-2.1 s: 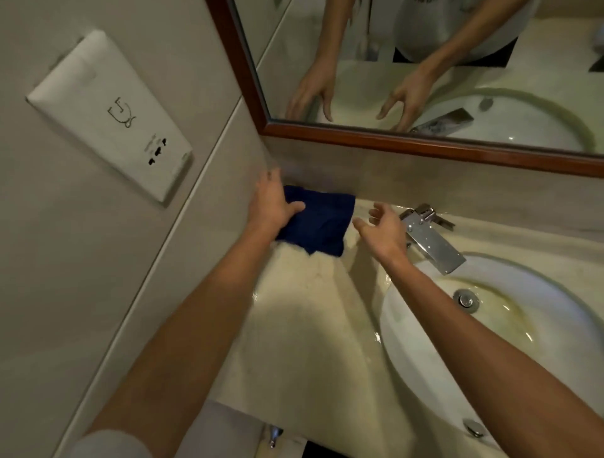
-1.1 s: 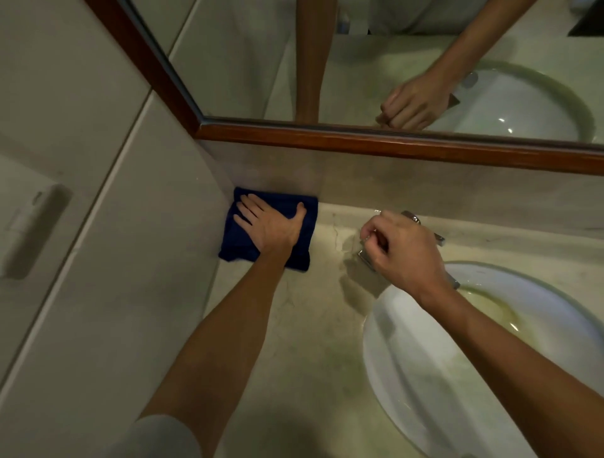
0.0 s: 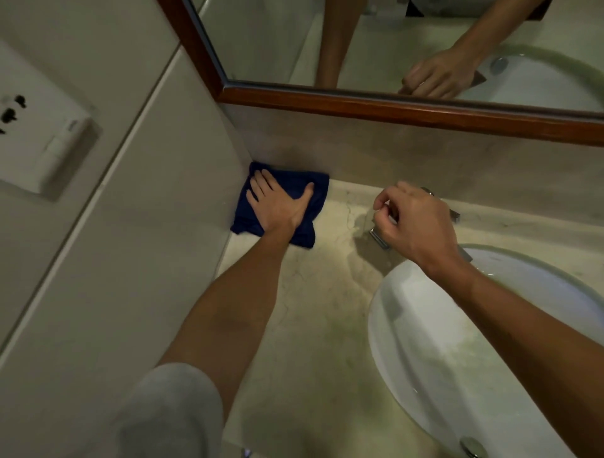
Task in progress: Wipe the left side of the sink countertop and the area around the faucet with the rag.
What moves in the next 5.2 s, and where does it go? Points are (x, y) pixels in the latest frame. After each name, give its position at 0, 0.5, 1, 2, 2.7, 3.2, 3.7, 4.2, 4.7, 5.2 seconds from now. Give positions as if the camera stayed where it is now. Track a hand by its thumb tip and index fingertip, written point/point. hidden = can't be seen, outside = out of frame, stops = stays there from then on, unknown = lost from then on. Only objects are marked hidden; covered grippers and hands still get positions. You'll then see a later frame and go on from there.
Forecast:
dark blue rag: (281, 204) (259, 294) (222, 417) outside (323, 362) (324, 217) (301, 274) (353, 419) (348, 279) (328, 211)
left hand: (312, 186)/(262, 175) (285, 264)/(236, 249) (244, 372)/(197, 350) (451, 445)/(375, 428) (346, 314)/(281, 307) (356, 193)/(302, 186) (326, 245)/(274, 235) (367, 362)/(306, 360) (370, 251)/(316, 245) (353, 186)/(305, 183)
right hand: (383, 205)/(379, 207) (379, 214)/(378, 212) (379, 212)/(379, 206) (374, 223)/(376, 207) (379, 229)/(377, 215) (377, 224)/(374, 203) (372, 225)/(373, 205) (374, 229)/(373, 210) (374, 223)/(373, 205) (376, 223)/(376, 205)

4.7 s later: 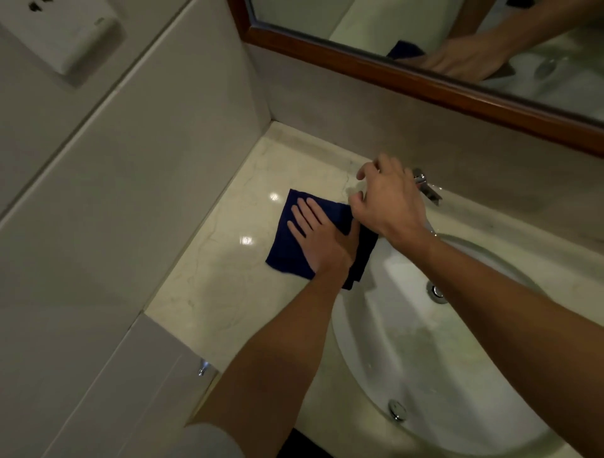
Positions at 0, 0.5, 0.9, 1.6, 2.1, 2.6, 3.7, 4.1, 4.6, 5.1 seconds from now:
dark blue rag: (324, 238) (325, 177) (325, 177) (326, 172) (330, 169) (328, 168) (363, 169) (361, 169) (361, 169) (395, 178)
left hand: (354, 221)/(306, 204) (355, 157)/(312, 145) (351, 161)/(311, 140) (320, 197)/(324, 183) (346, 158)/(338, 164) (345, 199)/(342, 181) (356, 170)/(364, 157) (355, 232)/(345, 207) (352, 234)/(342, 211) (353, 235)/(342, 212)
right hand: (358, 190)/(364, 174) (361, 191)/(367, 175) (359, 193)/(366, 181) (357, 190)/(365, 186) (358, 191)/(367, 187) (358, 191)/(365, 187) (358, 190)/(367, 188) (359, 188)/(363, 181) (421, 193)/(415, 165) (430, 206)/(434, 191)

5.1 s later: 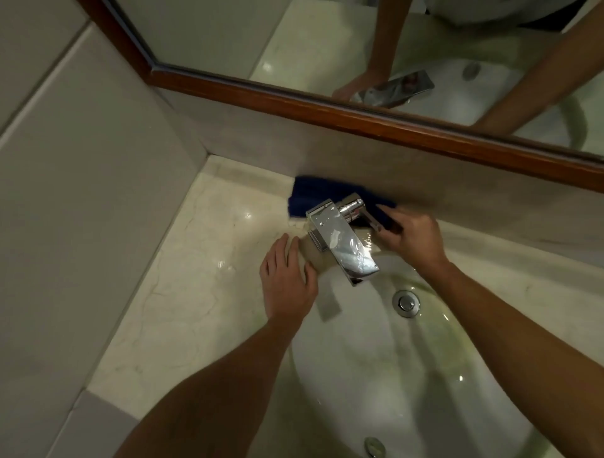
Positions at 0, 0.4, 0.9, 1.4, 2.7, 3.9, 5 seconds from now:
dark blue rag: (340, 200) (372, 210) (374, 209) (486, 249) (386, 228) (471, 261) (425, 277)
left hand: (305, 264)/(292, 242) (305, 265)/(292, 242) (306, 265)/(292, 242) (304, 265)/(292, 242) (306, 263)/(293, 241) (305, 263)/(293, 239) (412, 257)/(439, 269)
right hand: (377, 225)/(379, 208) (378, 239)/(372, 206) (360, 226)/(354, 208) (482, 261)/(470, 235) (377, 235)/(365, 218) (457, 266)/(454, 241) (449, 313)/(448, 281)

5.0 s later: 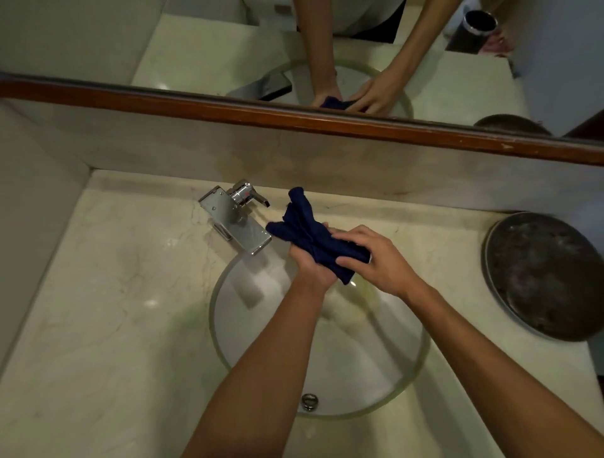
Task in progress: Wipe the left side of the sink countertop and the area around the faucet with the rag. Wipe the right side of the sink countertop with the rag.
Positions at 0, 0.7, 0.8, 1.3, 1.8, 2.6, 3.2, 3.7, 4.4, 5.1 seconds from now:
dark blue rag: (316, 238) (378, 236) (382, 243) (408, 270) (429, 308) (400, 229) (379, 223) (435, 234) (440, 246) (466, 353)
left hand: (305, 226)/(327, 229) (358, 250)/(349, 236) (407, 244)/(393, 231) (399, 263)/(405, 263) (387, 291)/(414, 288) (346, 246)/(346, 238) (327, 326)/(331, 328) (321, 365)/(318, 384) (316, 370)/(317, 385) (316, 374)/(313, 387)
right hand: (337, 260)/(332, 236) (397, 218)/(389, 210) (395, 225)/(387, 215) (459, 273)/(437, 226) (455, 298)/(459, 301) (386, 229)/(394, 210) (360, 227)/(368, 204) (408, 219)/(428, 211) (409, 233)/(434, 220) (438, 338)/(463, 311)

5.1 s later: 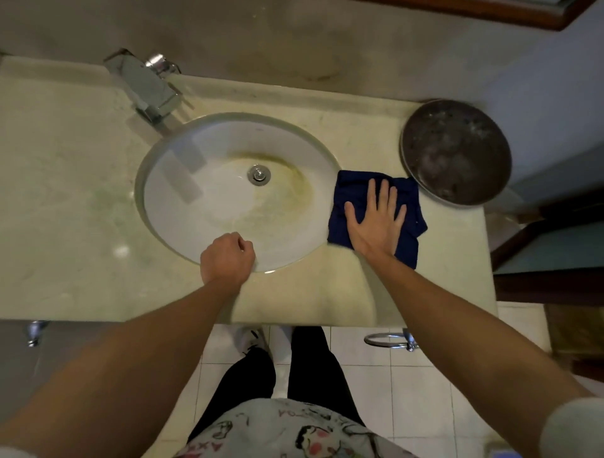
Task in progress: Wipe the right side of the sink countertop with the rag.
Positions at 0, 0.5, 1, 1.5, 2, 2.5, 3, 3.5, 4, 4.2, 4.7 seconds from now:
dark blue rag: (376, 217) (454, 249) (438, 300) (423, 241) (366, 284) (364, 228) (356, 131) (359, 180) (283, 293) (221, 284) (265, 295)
left hand: (241, 241)/(240, 254) (244, 241)/(242, 255) (246, 242)/(243, 256) (246, 242)/(244, 256) (245, 242)/(243, 256) (243, 243)/(242, 257) (246, 241)/(244, 254) (243, 243)/(240, 256) (231, 224)/(238, 222) (224, 223)/(227, 214) (228, 233)/(232, 226)
right hand: (351, 205)/(375, 183) (433, 233)/(457, 216) (417, 293)/(446, 281) (395, 224)/(424, 211) (336, 270)/(367, 251) (335, 216)/(360, 193) (329, 120)/(352, 103) (326, 176)/(348, 151) (252, 286)/(282, 260) (177, 295)/(208, 264) (228, 296)/(250, 260)

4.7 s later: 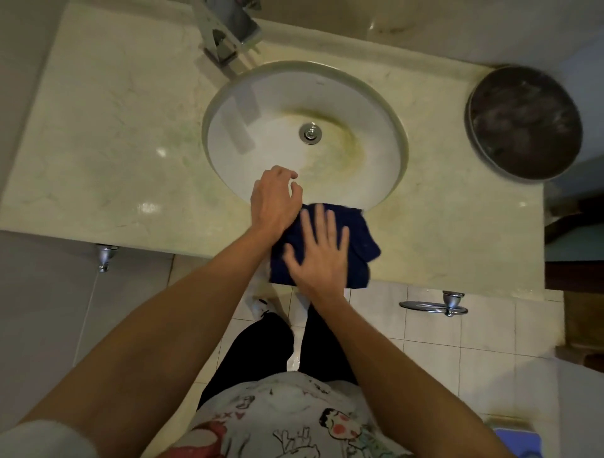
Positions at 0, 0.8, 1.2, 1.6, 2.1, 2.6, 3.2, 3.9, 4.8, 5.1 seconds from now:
dark blue rag: (323, 246) (394, 233) (402, 233) (405, 231) (396, 226) (407, 199) (396, 57) (300, 62) (417, 178) (361, 234)
left hand: (290, 184)/(292, 177) (381, 203)/(376, 183) (382, 202)/(385, 192) (369, 249)/(373, 239) (323, 232)/(330, 229) (308, 213)/(315, 206) (292, 183)/(287, 183) (291, 184)/(291, 189) (294, 183)/(300, 195) (277, 179)/(290, 183)
right hand: (289, 242)/(310, 211) (406, 208)/(411, 179) (413, 210)/(426, 202) (406, 260)/(416, 238) (385, 249)/(391, 214) (408, 188)/(398, 190) (384, 56)/(390, 60) (302, 74)/(279, 51) (406, 186)/(408, 155) (347, 244)/(350, 212)

